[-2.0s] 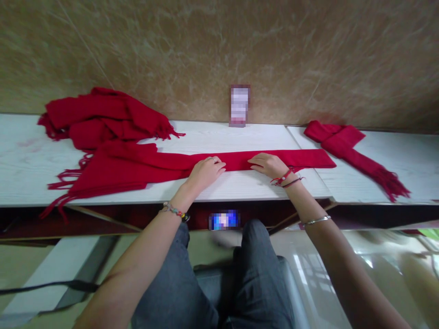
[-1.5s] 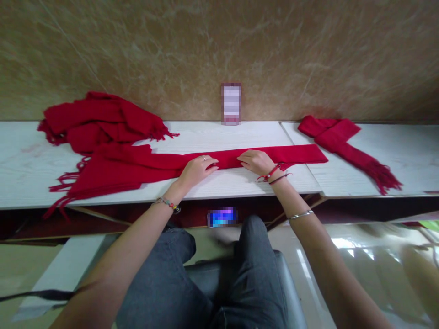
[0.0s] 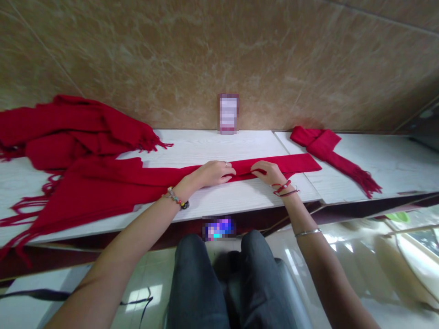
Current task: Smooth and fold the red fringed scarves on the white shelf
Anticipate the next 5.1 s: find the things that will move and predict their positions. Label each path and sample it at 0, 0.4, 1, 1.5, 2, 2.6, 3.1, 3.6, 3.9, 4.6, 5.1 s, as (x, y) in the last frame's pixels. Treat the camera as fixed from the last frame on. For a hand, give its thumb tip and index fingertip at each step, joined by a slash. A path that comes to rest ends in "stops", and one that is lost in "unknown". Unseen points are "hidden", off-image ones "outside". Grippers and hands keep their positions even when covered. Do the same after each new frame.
left hand: (231, 176)/(235, 176) (231, 178)/(236, 181) (233, 179)/(237, 180) (232, 181)/(238, 169) (232, 180)/(237, 168) (233, 180)/(237, 168) (231, 179)/(237, 169) (230, 179)/(237, 170) (229, 174)/(235, 170) (228, 174)/(234, 165) (228, 172)/(233, 163)
right hand: (253, 171)/(249, 173) (252, 175)/(249, 177) (250, 176)/(250, 179) (249, 170)/(246, 162) (261, 165)/(258, 155) (249, 171)/(246, 160) (253, 167)/(249, 162) (245, 170)/(240, 164) (250, 167)/(243, 161) (248, 170)/(244, 161) (251, 171)/(251, 160)

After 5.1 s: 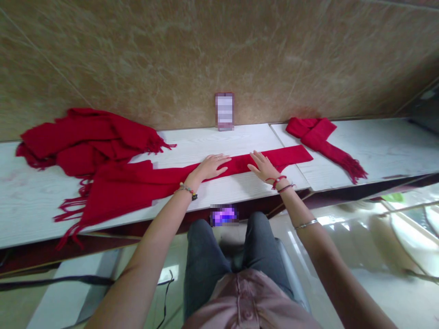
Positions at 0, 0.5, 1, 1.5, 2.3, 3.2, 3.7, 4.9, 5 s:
right hand: (248, 166)/(248, 155) (254, 165)/(254, 156) (257, 164)/(255, 155) (242, 165)/(240, 156) (259, 163)/(256, 154) (281, 156)/(279, 150) (263, 161)/(259, 154) (274, 155)/(271, 150) (274, 155)/(271, 149)

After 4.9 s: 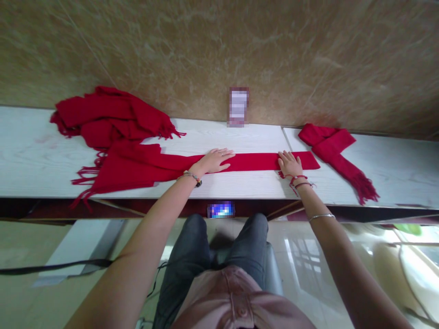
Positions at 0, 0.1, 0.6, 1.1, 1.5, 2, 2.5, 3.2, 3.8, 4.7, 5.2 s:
left hand: (230, 165)/(235, 155) (229, 165)/(235, 155) (230, 165)/(235, 155) (229, 165)/(235, 156) (229, 166)/(235, 156) (230, 165)/(235, 156) (229, 165)/(235, 156) (234, 155)/(236, 151) (224, 170)/(224, 168) (227, 169)/(227, 170) (225, 168)/(228, 168)
right hand: (279, 159)/(278, 153) (279, 159)/(278, 152) (272, 167)/(270, 158) (249, 170)/(248, 159) (257, 168)/(261, 159) (267, 167)/(271, 159) (255, 167)/(254, 157) (245, 172)/(241, 168) (254, 167)/(254, 170) (250, 164)/(247, 166) (249, 163)/(247, 166)

